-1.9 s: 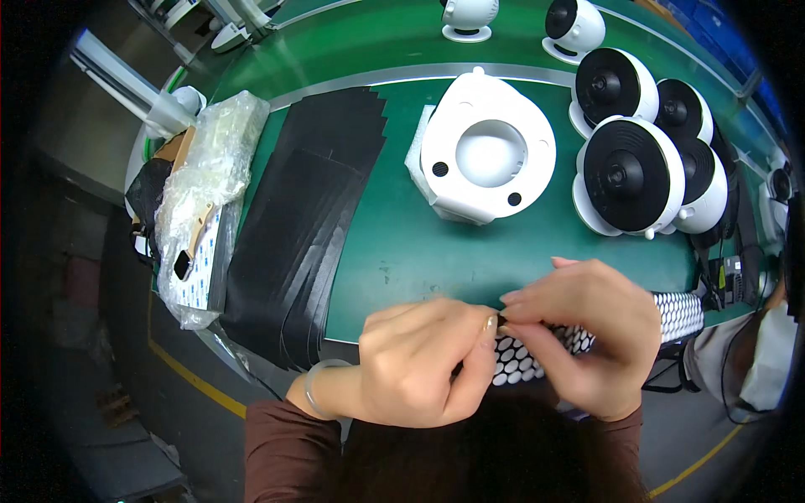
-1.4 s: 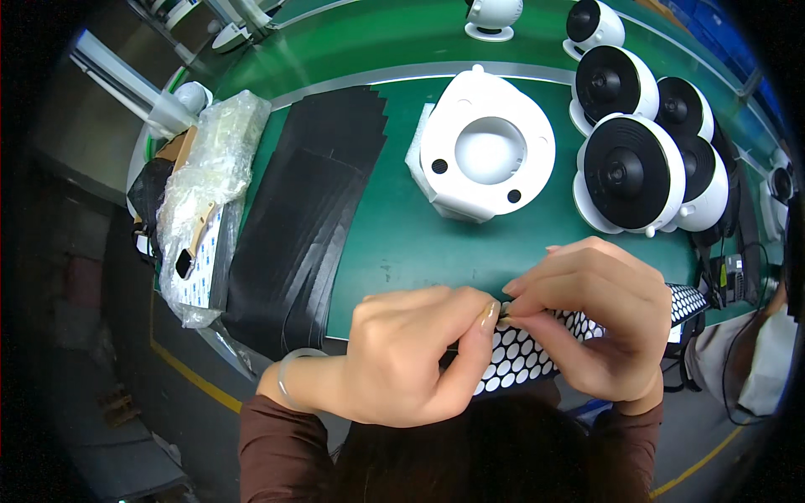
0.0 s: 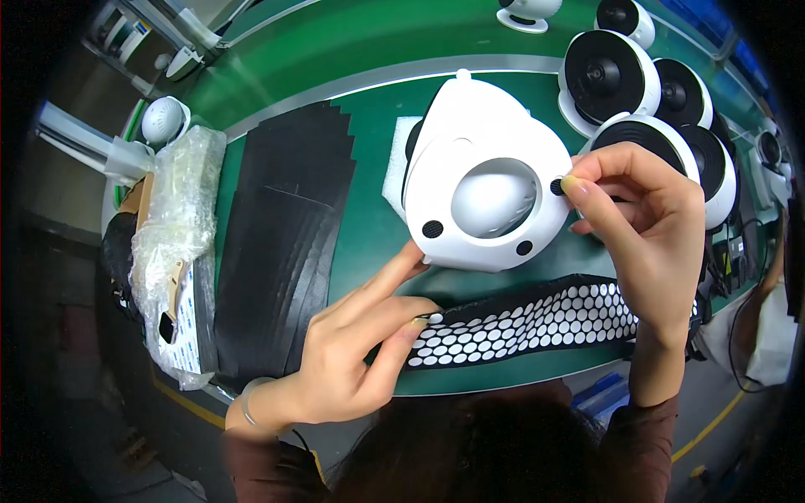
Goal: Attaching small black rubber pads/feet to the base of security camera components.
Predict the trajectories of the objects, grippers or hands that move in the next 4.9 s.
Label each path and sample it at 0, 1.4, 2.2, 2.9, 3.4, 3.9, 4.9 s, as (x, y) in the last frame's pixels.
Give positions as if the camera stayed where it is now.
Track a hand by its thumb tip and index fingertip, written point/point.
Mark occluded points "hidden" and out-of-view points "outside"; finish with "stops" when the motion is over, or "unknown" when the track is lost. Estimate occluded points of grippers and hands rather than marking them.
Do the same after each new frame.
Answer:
black strip of adhesive pads with white dots: (535, 322) (523, 361) (499, 325) (496, 307) (500, 307) (504, 306) (539, 302)
small round black rubber pad: hidden (439, 335) (464, 236) (483, 149) (477, 155) (472, 164) (468, 160)
left hand: (411, 322)/(422, 310) (413, 334)/(416, 324) (392, 289)/(399, 271) (399, 288)/(426, 275) (402, 283)/(420, 272) (400, 284)/(426, 276) (417, 273)/(434, 262)
right hand: (570, 182)/(570, 170) (476, 340)/(468, 324) (548, 288)/(550, 277) (506, 138)/(510, 134) (492, 128)/(515, 99) (468, 143)/(477, 149) (510, 178)/(456, 118)

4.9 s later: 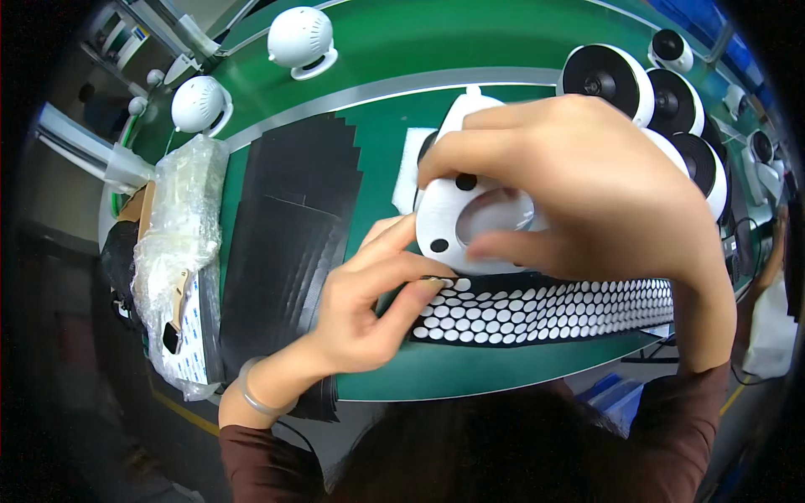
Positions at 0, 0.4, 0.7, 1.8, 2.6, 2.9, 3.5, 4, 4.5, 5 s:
white security camera with ring base: (475, 182) (470, 36) (423, 7) (541, 20) stops
white security camera with ring base: (302, 40) (302, 40) (302, 40) (373, 15) (454, 171) (448, 185) (448, 185) (448, 185) (448, 185) (454, 180)
black strip of adhesive pads with white dots: (535, 311) (500, 304) (501, 312) (485, 309) (522, 306) (512, 314) (504, 351) (495, 357) (484, 325) (465, 338)
small round black rubber pad: hidden hidden hidden hidden hidden hidden hidden (436, 343) (441, 297) (446, 247)
left hand: (419, 287)/(436, 277) (405, 275)/(413, 273) (414, 289)/(424, 278) (413, 287)/(423, 275) (419, 293)/(421, 281) (409, 297)/(416, 285) (427, 338)/(426, 337) (424, 343)/(421, 342) (418, 313)/(421, 308) (428, 323)/(429, 317)
right hand: (506, 197)/(455, 141) outside (450, 16)/(450, 20) (375, 45)/outside (420, 124)/(453, 114) (564, 114)/(543, 88) (456, 346)/(450, 326) (454, 347)/(451, 335) (496, 289)/(499, 276) (472, 245)/(469, 237)

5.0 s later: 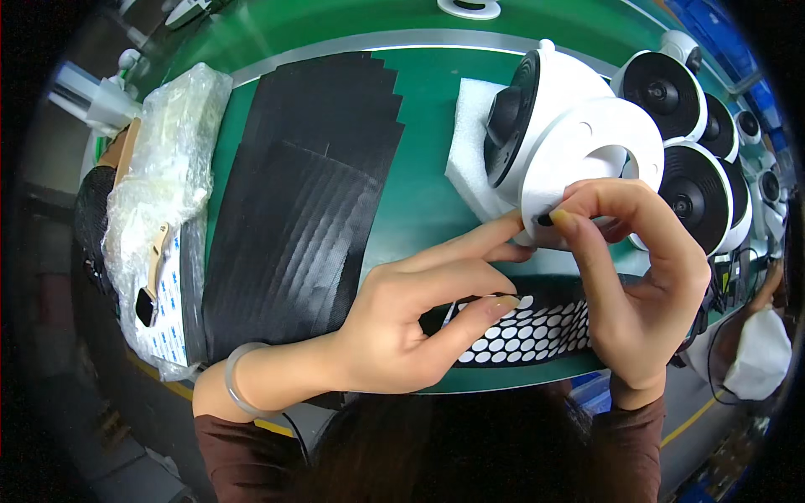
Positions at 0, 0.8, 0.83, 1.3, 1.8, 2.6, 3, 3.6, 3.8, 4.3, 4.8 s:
black strip of adhesive pads with white dots: (543, 327) (557, 331) (559, 333) (578, 335) (565, 341) (555, 317) (555, 316) (554, 314) (552, 315) (554, 314) (563, 316)
small round black rubber pad: hidden hidden hidden hidden hidden (570, 146) (577, 147) (582, 151) (584, 148) (566, 165) (574, 174)
left hand: (500, 306)/(503, 299) (477, 306)/(486, 303) (479, 307)/(486, 301) (485, 319)/(490, 307) (487, 321)/(485, 310) (490, 320)/(482, 309) (498, 319)/(487, 309) (484, 311)/(490, 296) (484, 310)/(490, 295) (485, 307)/(487, 292) (486, 315)/(492, 301)
right hand: (576, 222)/(574, 213) (621, 237)/(623, 213) (626, 255)/(621, 242) (546, 320)/(555, 301) (543, 328)/(550, 312) (606, 137)/(603, 134) (604, 141)/(605, 132) (611, 144)/(613, 134) (612, 141)/(613, 131) (608, 137)/(606, 128) (608, 201)/(606, 169)

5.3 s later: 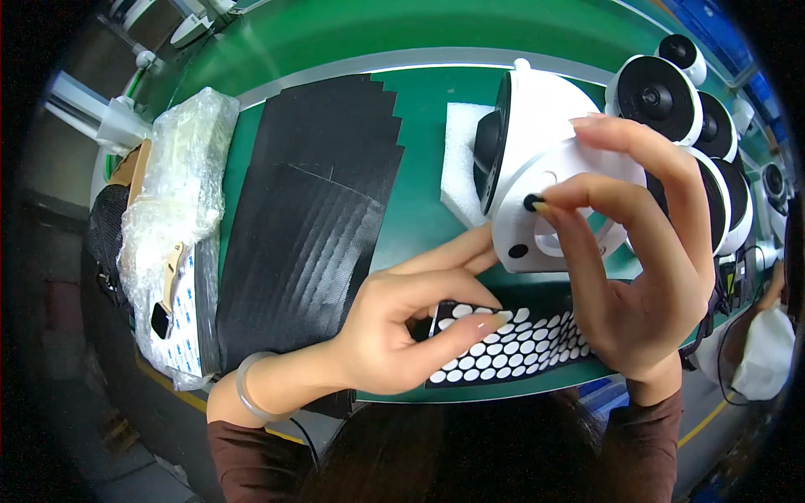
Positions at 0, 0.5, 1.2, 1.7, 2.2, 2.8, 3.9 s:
white security camera with ring base: (553, 166) (558, 160) (563, 162) (555, 171) (557, 172) (555, 174) (563, 180)
black strip of adhesive pads with white dots: (541, 343) (550, 314) (549, 311) (552, 321) (549, 321) (555, 323) (565, 357)
small round black rubber pad: (518, 250) (536, 255) (526, 246) (538, 262) (538, 264) (534, 267) (514, 263)
small round black rubber pad: (533, 202) (559, 210) (570, 202) (577, 196) (575, 198) (568, 195) (539, 194)
left hand: (481, 329)/(496, 316) (491, 289)/(512, 273) (500, 285)/(512, 263) (505, 301)/(518, 281) (489, 301)/(516, 286) (501, 304)/(514, 285) (489, 331)/(497, 318)
right hand: (572, 208)/(578, 192) (589, 205)/(589, 187) (602, 251)/(613, 246) (602, 193)/(603, 181) (598, 197)/(599, 188) (594, 170)/(615, 119) (548, 337)/(554, 316)

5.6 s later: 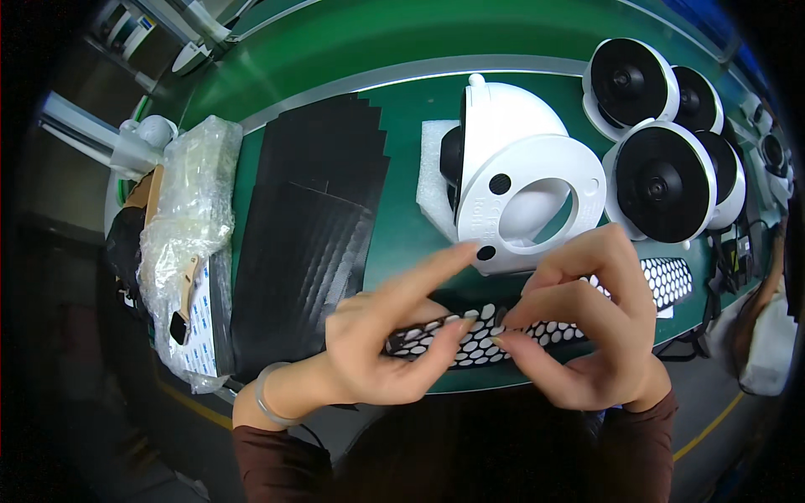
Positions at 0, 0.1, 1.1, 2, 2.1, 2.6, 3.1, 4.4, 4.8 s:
white security camera with ring base: (521, 174) (521, 174) (518, 179) (493, 198) stops
black strip of adhesive pads with white dots: (541, 332) (543, 334) (541, 310) (527, 317) (526, 316) (536, 337) (554, 340) (519, 353) (514, 357)
small round black rubber pad: (485, 253) (485, 253) (472, 255) (466, 288) (464, 287) (473, 284) stops
small round black rubber pad: (499, 184) (499, 184) (474, 187) (453, 221) (451, 220) (436, 224) stops
small round black rubber pad: hidden hidden (565, 250) (555, 254) (553, 256) (548, 263) stops
left hand: (457, 319)/(467, 288) (457, 328)/(481, 289) (450, 310)/(447, 259) (462, 313)/(463, 288) (460, 310)/(464, 287) (450, 354)/(441, 340) (463, 338)/(468, 329) (458, 335)/(465, 327) (455, 337)/(463, 329)
right hand: (511, 333)/(524, 318) (503, 340)/(516, 327) (576, 253)/(578, 243) (569, 257)/(570, 249) (564, 261)/(572, 239) (604, 261)/(606, 230) (520, 340)/(520, 316) (515, 339)/(518, 320) (517, 340)/(514, 323)

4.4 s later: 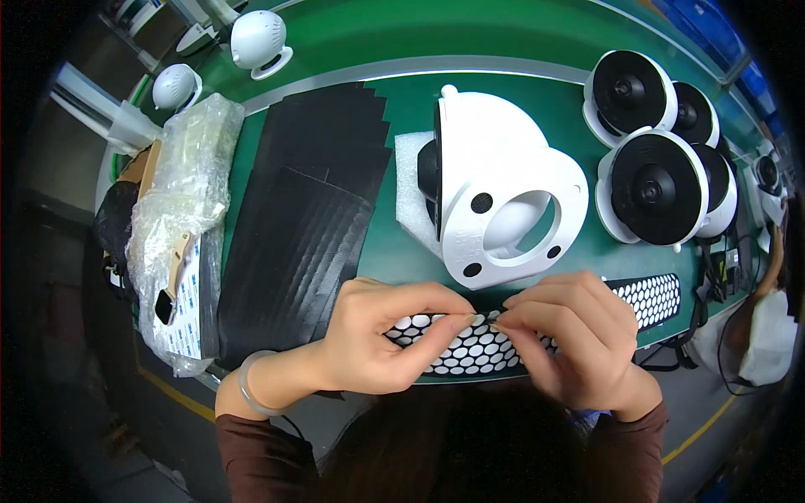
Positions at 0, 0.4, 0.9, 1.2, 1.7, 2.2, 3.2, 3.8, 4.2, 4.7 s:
white security camera with ring base: (501, 186) (501, 186) (501, 186) (498, 187) (503, 189) (503, 187) (520, 6) (543, 3) outside outside
white security camera with ring base: (259, 41) (259, 41) (259, 41) (259, 41) (259, 41) (259, 41) (259, 41) (259, 41) outside outside
black strip of adhesive pads with white dots: (516, 342) (511, 345) (538, 320) (528, 308) (527, 310) (527, 308) (550, 312) (551, 310) (534, 312) (532, 309)
small round black rubber pad: (482, 202) (482, 202) (482, 202) (461, 214) (473, 219) (473, 217) hidden hidden hidden hidden
small round black rubber pad: hidden (491, 321) (595, 200) (573, 200) (575, 205) (574, 203) hidden hidden hidden hidden
left hand: (454, 322)/(463, 314) (452, 324)/(460, 315) (445, 310)/(449, 292) (450, 305)/(442, 262) (451, 304)/(453, 264) (451, 304)/(456, 264) (458, 311)/(457, 277) (475, 319)/(471, 305) (476, 315)/(474, 303) (468, 293)/(464, 281)
right hand: (512, 328)/(517, 307) (514, 330)/(513, 311) (609, 203)/(604, 194) (588, 199)/(589, 194) (589, 202)/(591, 198) (585, 203)/(595, 192) (522, 6)/outside (560, 52)/(550, 50) outside outside

